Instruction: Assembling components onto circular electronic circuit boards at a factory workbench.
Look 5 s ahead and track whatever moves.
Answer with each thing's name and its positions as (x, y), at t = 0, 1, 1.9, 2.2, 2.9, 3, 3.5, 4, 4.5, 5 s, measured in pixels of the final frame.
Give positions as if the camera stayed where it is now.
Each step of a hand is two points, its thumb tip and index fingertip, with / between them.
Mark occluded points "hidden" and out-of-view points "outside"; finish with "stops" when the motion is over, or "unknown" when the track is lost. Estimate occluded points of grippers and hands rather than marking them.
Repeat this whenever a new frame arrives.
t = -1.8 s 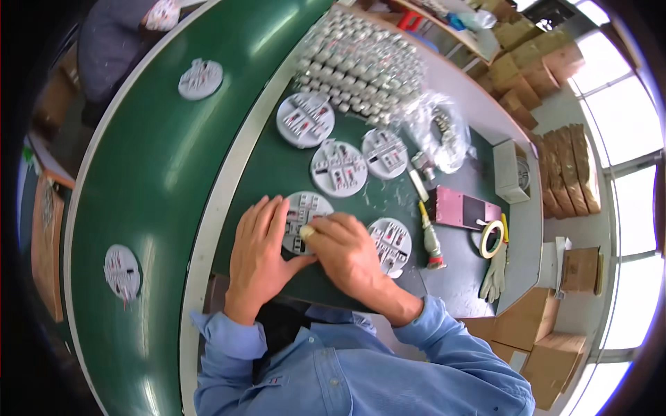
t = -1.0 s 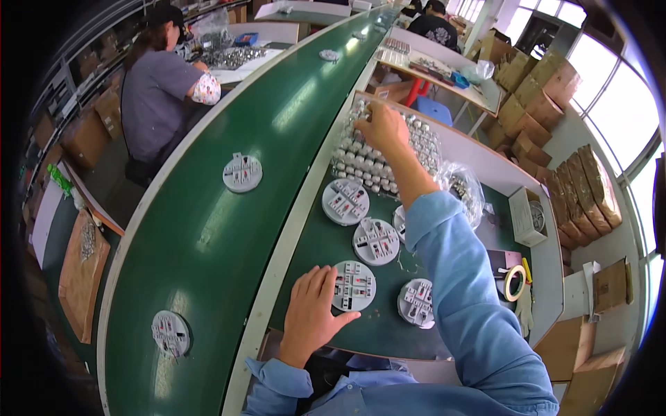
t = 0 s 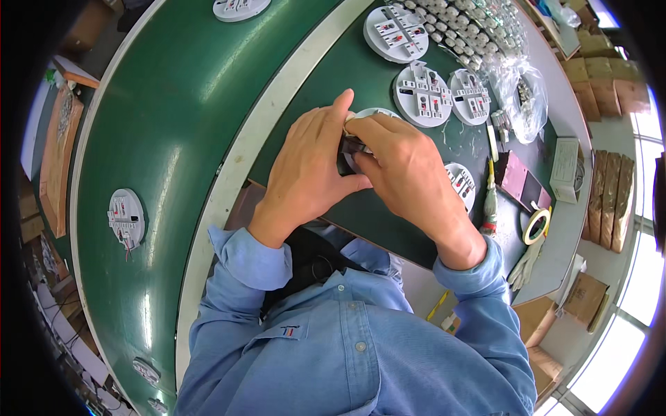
round grey plastic socket plate: (373, 140) (373, 135) (371, 136) (373, 132) (378, 122) (380, 121) (371, 128) (375, 119) (355, 130) (356, 134)
glue bottle with yellow nozzle: (490, 203) (492, 204) (422, 126) (436, 129) (504, 182) (494, 187) (487, 186) stops
left hand: (363, 178)/(350, 92) (357, 175)/(349, 98) (360, 166)/(351, 96) (359, 167)/(353, 96) (380, 146)/(386, 107) (388, 142)/(396, 114) (381, 141)/(382, 136) (377, 153)/(373, 111) (329, 77)/(333, 143) (332, 77)/(337, 144)
right hand: (364, 156)/(351, 129) (488, 228)/(502, 214) (384, 139)/(396, 111) (394, 143)/(412, 116) (487, 201)/(503, 188) (486, 211)/(502, 199) (515, 92)/(516, 88) (509, 85)/(512, 80) (516, 84)/(517, 82) (524, 81)/(519, 84)

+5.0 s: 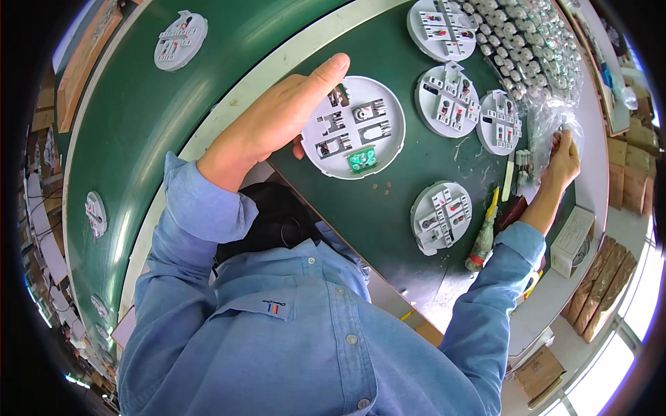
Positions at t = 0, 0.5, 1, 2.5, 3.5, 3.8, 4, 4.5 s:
round grey plastic socket plate: (353, 127) (350, 131) (349, 129) (239, 5) stops
round grey plastic socket plate: (181, 41) (181, 41) (181, 41) (161, 84) (365, 139) (368, 140) (377, 139) (375, 137)
left hand: (341, 54)/(331, 131) (337, 54)/(335, 127) (332, 53)/(332, 121) (168, 52)/(171, 52) (338, 185)/(358, 109) (344, 186)/(354, 114) (352, 184)/(359, 113) (352, 180)/(357, 112)
right hand: (565, 131)/(559, 131) (558, 132)/(559, 130) (556, 133)/(559, 131) (559, 135)/(562, 132) (367, 179)/(373, 162) (383, 162)/(398, 137) (530, 33)/(550, 32) (527, 8)/(545, 10)

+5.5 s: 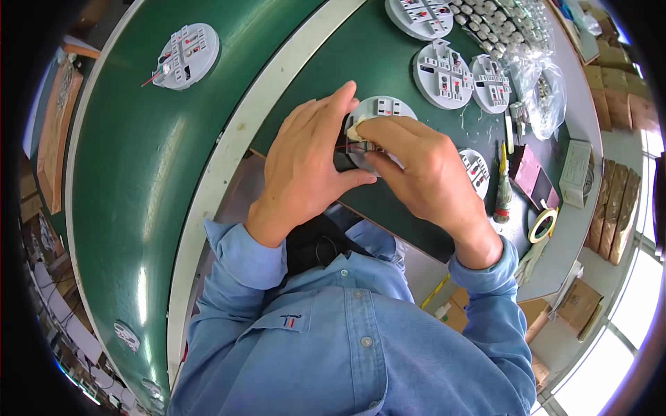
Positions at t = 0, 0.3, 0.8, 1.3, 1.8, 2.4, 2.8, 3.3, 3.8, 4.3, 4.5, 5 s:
round grey plastic socket plate: (381, 133) (383, 130) (390, 119) (397, 107) (400, 104) (398, 92) (408, 84) (414, 79) (412, 75) (411, 74) (414, 73) (417, 69)
glue bottle with yellow nozzle: (504, 187) (504, 187) (504, 187) (504, 187) (511, 176) (444, 99) (436, 85) (451, 89) (503, 91) (448, 90) (490, 87) (487, 85)
small metal motor with wires: (363, 146) (382, 136) (368, 132) (373, 118) (380, 110) (374, 102) (379, 95) (386, 86) (391, 79) (392, 76) (393, 75) hidden
left hand: (362, 173)/(355, 86) (366, 168)/(362, 79) (369, 159)/(367, 69) (378, 144)/(379, 65) (371, 136)/(386, 88) (376, 129)/(385, 58) (389, 124)/(396, 54) (395, 116)/(403, 51) (389, 107)/(401, 43) (386, 105)/(403, 45) (393, 97)/(407, 42) (419, 93)/(438, 50)
right hand: (372, 161)/(360, 135) (396, 149)/(385, 119) (387, 142)/(376, 123) (391, 129)/(378, 108) (513, 188)/(529, 172) (390, 108)/(415, 71) (397, 102)/(413, 72) (403, 95)/(420, 69) (455, 88)/(471, 75) (418, 87)/(438, 70) (445, 85)/(458, 75) (444, 78)/(460, 68)

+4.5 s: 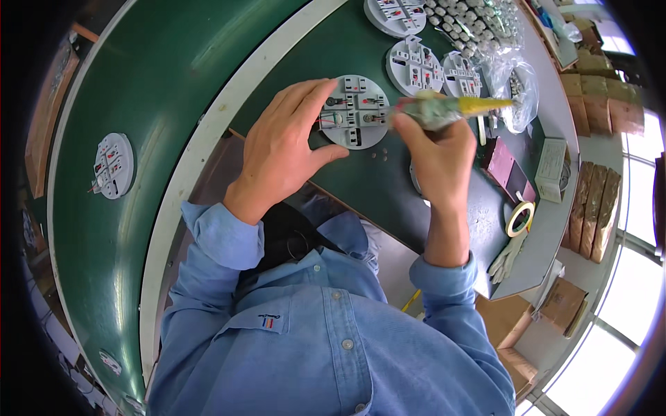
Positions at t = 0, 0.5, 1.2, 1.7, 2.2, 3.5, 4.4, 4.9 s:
round grey plastic socket plate: (354, 112) (362, 98) (354, 73) (361, 93) (359, 83) (399, 28) (372, 51) (374, 51)
glue bottle with yellow nozzle: (445, 109) (443, 107) (495, 158) (476, 158) stops
left hand: (336, 142)/(338, 79) (365, 129)/(379, 77) (381, 110)/(388, 75) (389, 106)/(383, 106) (390, 100)/(389, 92) (363, 67)/(357, 53) (335, 27)/(345, 80) (334, 28)/(344, 83)
right hand: (391, 119)/(407, 100) (390, 111)/(409, 90) (470, 173)/(482, 162) (517, 149)/(525, 144) (510, 88)/(513, 81) (510, 96)/(512, 91) (519, 96)/(522, 93) (527, 103)/(531, 100)

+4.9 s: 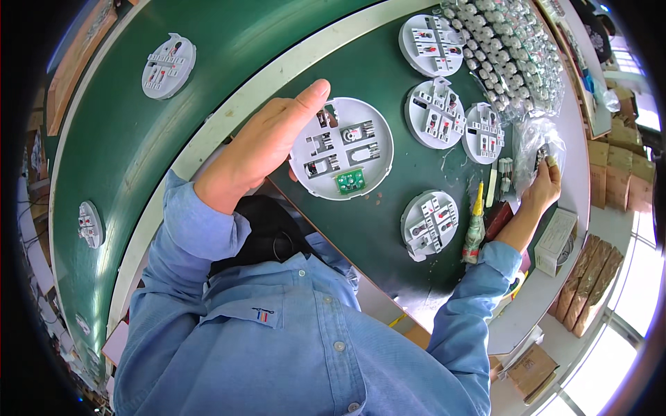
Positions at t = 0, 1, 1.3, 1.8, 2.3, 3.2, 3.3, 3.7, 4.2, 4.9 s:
round grey plastic socket plate: (341, 149) outside stops
round grey plastic socket plate: (169, 67) (169, 67) (156, 81) (357, 143) (353, 140) (361, 130) (360, 129) (371, 126) (384, 124) (373, 126)
small metal motor with wires: hidden hidden hidden hidden hidden outside outside outside (464, 264) (480, 276)
left hand: (317, 80)/(328, 146) (165, 56)/(163, 41) (154, 61)/(156, 58) (313, 122)/(303, 121) (323, 146)/(315, 106) (346, 172)/(349, 106) (347, 171)/(352, 106) (346, 167)/(349, 102) (339, 159)/(346, 94) (330, 160)/(357, 82)
right hand: (544, 159)/(548, 155) (542, 156)/(543, 153) (548, 156)/(544, 155) (467, 196)/(478, 193) (344, 166)/(357, 163) outside outside outside (454, 270)/(483, 258) (458, 273)/(475, 267)

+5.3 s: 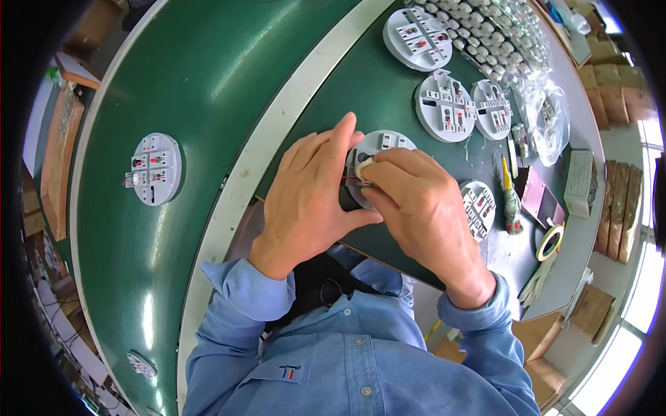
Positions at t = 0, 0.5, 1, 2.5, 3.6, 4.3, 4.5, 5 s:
round grey plastic socket plate: (382, 168) (381, 157) (377, 157) (379, 150) (383, 151) (388, 150) (401, 148) (390, 150)
glue bottle with yellow nozzle: (511, 200) (511, 200) (511, 192) (427, 170) (506, 219) (507, 233) stops
small metal motor with wires: (363, 181) (352, 173) (353, 168) (356, 159) hidden hidden hidden hidden
left hand: (368, 209)/(352, 112) (367, 203)/(351, 110) (364, 206)/(350, 115) (365, 195)/(354, 114) (391, 160)/(395, 154) (404, 167)/(404, 150) (398, 189)/(400, 132) (396, 155)/(373, 142)
right hand: (374, 195)/(369, 174) (375, 185)/(366, 164) (508, 223)/(524, 205) (388, 173)/(411, 139) (504, 229)/(525, 220) (533, 103)/(535, 91) (539, 102)/(540, 95) (535, 103)/(537, 96)

